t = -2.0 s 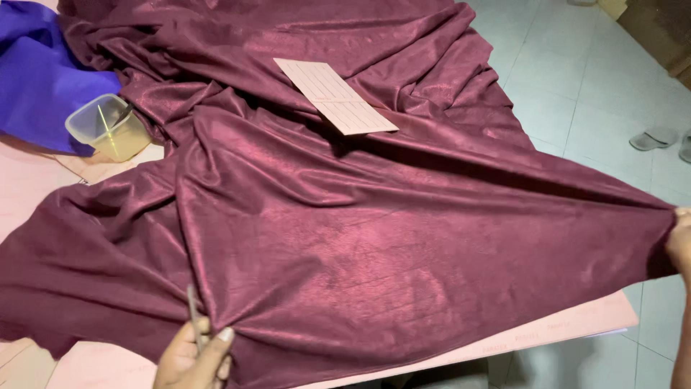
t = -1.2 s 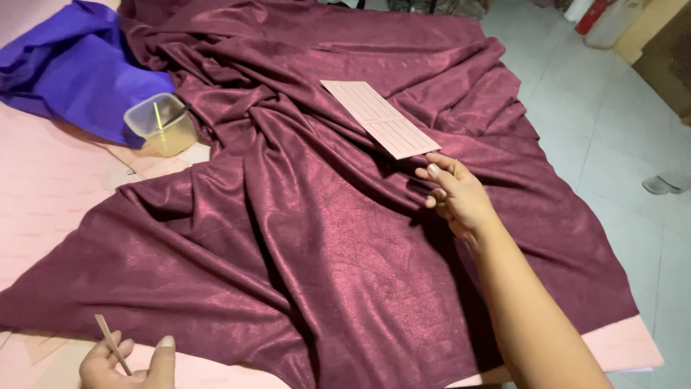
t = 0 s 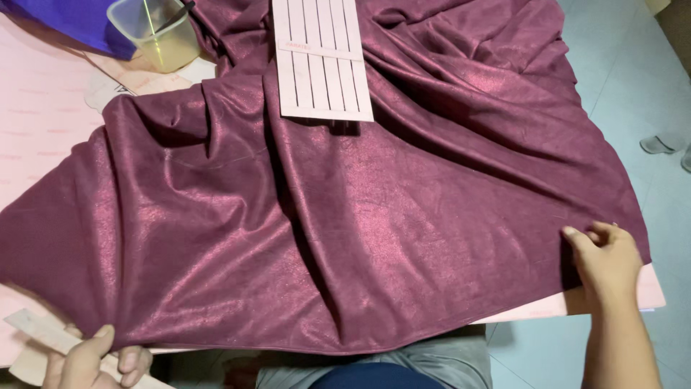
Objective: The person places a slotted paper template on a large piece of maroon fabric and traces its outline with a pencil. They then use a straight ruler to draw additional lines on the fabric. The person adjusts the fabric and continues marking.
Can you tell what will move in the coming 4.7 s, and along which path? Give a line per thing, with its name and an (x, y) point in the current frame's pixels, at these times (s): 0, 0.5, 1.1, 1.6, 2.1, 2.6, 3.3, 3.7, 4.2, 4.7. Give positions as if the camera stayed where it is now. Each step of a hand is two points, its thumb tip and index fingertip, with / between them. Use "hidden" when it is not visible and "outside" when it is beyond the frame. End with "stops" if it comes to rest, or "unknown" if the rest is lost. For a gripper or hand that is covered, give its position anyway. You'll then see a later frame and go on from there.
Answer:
large maroon fabric: (329, 162) (330, 166) (337, 156) (353, 168) (361, 171) (363, 164) (374, 158) (375, 161) (367, 162) (368, 165)
straight cardboard ruler strip: (86, 357) (56, 343) (180, 312) (97, 346) (151, 340) (263, 295) (225, 263) (335, 333) (440, 224) (440, 226)
thin gold marking pencil: (613, 226) (636, 244) (676, 232) (681, 254) (515, 336) (494, 322) (499, 271) (512, 266) (527, 261) (529, 262)
left hand: (99, 321)/(89, 306) (94, 300)/(97, 296) (158, 275)/(150, 250) (150, 330)/(156, 334) (179, 342)/(168, 359) (313, 276)/(319, 228) (286, 227)/(267, 180) (395, 345)/(394, 291) (280, 321)/(280, 313) (286, 344)/(277, 331)
right hand: (560, 226)/(584, 225) (591, 242)/(631, 254) (636, 226)/(649, 233) (642, 246)/(658, 245) (480, 319)/(481, 298) (469, 308)/(474, 299) (476, 271)/(479, 252) (433, 309)/(424, 298) (502, 253)/(498, 248) (504, 259)/(496, 251)

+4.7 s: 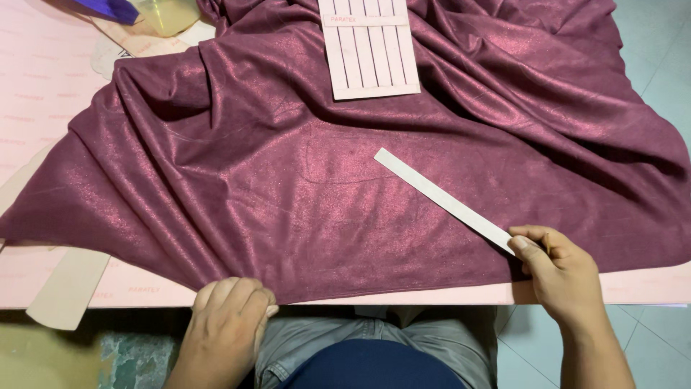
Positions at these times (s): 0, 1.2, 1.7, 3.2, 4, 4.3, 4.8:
large maroon fabric: (373, 135) (371, 136) (368, 150) (366, 140) stops
straight cardboard ruler strip: (451, 204) (407, 278) (393, 285) (406, 280) (413, 276) stops
thin gold marking pencil: (547, 247) (538, 263) (558, 304) (531, 309) (533, 304) stops
left hand: (279, 311)/(271, 298) (313, 299)/(316, 280) (308, 302)/(300, 285) (317, 299)/(311, 282) (321, 292)/(317, 278) (321, 292)/(317, 278) (370, 316)/(378, 284)
right hand: (519, 242)/(511, 234) (512, 259)/(510, 254) (537, 292)/(530, 284) (504, 295)/(504, 278) stops

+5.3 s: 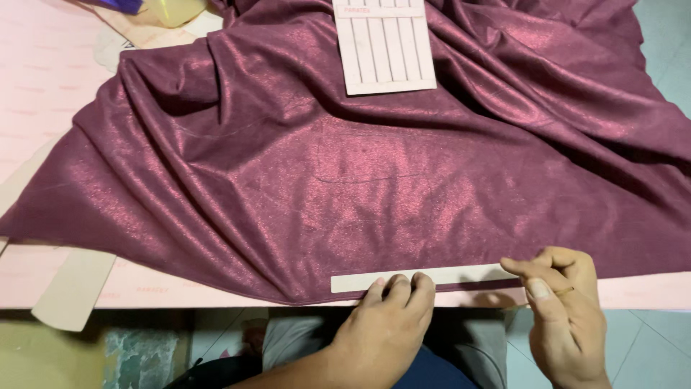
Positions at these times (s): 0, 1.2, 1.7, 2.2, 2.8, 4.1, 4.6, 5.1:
thin gold marking pencil: (545, 297) (370, 282) (400, 277) (404, 276) (402, 277) (491, 275) (526, 269) (527, 275)
left hand: (411, 329)/(419, 291) (412, 331)/(415, 308) (409, 342)/(416, 315) (409, 344)/(418, 309) (408, 344)/(411, 319) (408, 336)/(428, 292) (417, 330)/(435, 293) (461, 345)/(472, 271)
right hand: (523, 281)/(505, 265) (357, 290)/(342, 284) (382, 284)/(371, 280) (388, 281)/(386, 275) (399, 283)/(399, 280) (473, 273)/(469, 272) (507, 266)/(505, 267) (522, 270)/(517, 269)

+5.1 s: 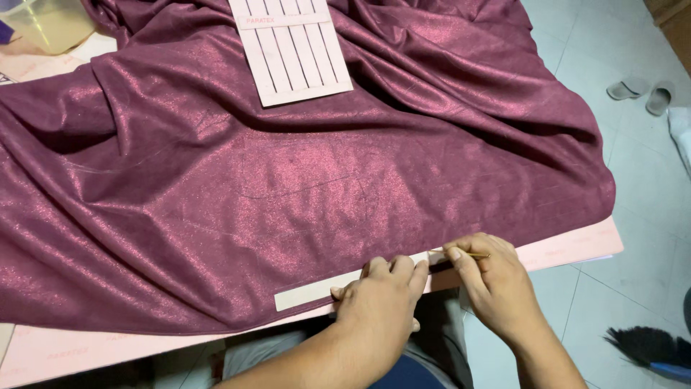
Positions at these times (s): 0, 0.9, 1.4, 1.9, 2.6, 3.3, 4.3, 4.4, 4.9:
straight cardboard ruler strip: (365, 279) (362, 280) (379, 274) (383, 272) (372, 274) stops
thin gold marking pencil: (462, 253) (486, 267) (459, 269) (449, 271) (418, 278) (377, 288) (325, 299) (320, 299) (314, 301)
left hand: (415, 331)/(415, 259) (407, 308)/(426, 259) (388, 287)/(403, 275) (377, 282)/(390, 276) (354, 280)/(362, 279) (334, 279)/(360, 278) (328, 279)/(346, 274) stops
right hand: (457, 249)/(453, 250) (477, 262)/(473, 263) (452, 267)/(449, 267) (433, 272)/(430, 270) (411, 279)/(409, 275) (363, 294)/(359, 287) (318, 313)/(313, 300) (316, 313)/(311, 301) (322, 315)/(315, 304)

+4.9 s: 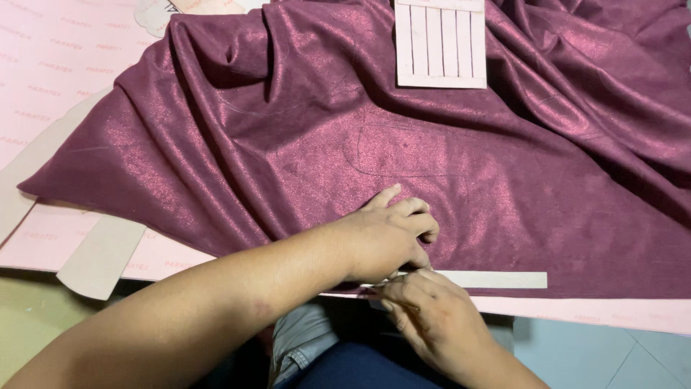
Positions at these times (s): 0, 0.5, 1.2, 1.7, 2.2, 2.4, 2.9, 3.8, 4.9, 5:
large maroon fabric: (410, 130) (410, 130) (410, 130) (410, 130) (410, 130) (410, 130) (417, 127) (442, 107) (385, 83) (385, 83)
slotted pink paper template: (441, 36) (441, 36) (441, 36) (441, 36) (441, 36) (441, 36) (441, 36) (441, 36) (111, 107) (140, 106)
straight cardboard ruler strip: (453, 279) (448, 281) (442, 297) (485, 269) (602, 209) outside outside hidden (139, 155) (150, 156)
thin gold marking pencil: (389, 291) (413, 296) (542, 323) (584, 331) (664, 307) outside outside hidden (201, 250) (211, 251)
left hand: (404, 273)/(425, 275) (404, 275)/(427, 281) (403, 316)/(415, 306) (398, 341)/(415, 341) unknown
right hand: (393, 306)/(391, 294) (423, 309)/(424, 298) (517, 318)/(528, 289) (559, 321)/(561, 308) (581, 289)/(576, 289) (649, 303)/(649, 299) outside outside (161, 252)/(164, 245) (163, 261)/(163, 253)

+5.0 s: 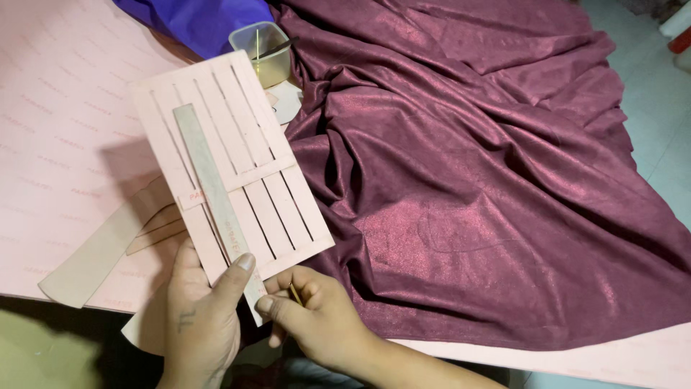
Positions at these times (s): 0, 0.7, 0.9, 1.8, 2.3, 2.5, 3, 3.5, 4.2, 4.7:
large maroon fabric: (459, 173) (459, 173) (445, 171) (489, 183) (482, 189) (467, 197) (453, 197) (468, 188) (479, 189) hidden
slotted pink paper template: (229, 173) (154, 168) stops
straight cardboard ruler strip: (221, 213) (117, 212) stops
thin gold marking pencil: (296, 295) (598, 298) (658, 299) hidden hidden (566, 256) (602, 206) hidden hidden hidden
left hand: (242, 255)/(226, 227) (132, 222)/(80, 208) (233, 229)/(221, 204) (261, 156)/(250, 146) (294, 257)/(253, 216) (237, 261)/(205, 218) (332, 270)/(327, 229) (306, 205)/(290, 186) (291, 228)/(288, 207) (332, 232)/(272, 179)
right hand: (260, 301)/(255, 295) (565, 266)/(590, 256) (614, 273)/(655, 281) (666, 290)/(679, 297) (641, 279)/(661, 272) (542, 267)/(554, 245) (595, 205)/(607, 208) (606, 245)/(619, 242) (631, 330)/(650, 339) unknown

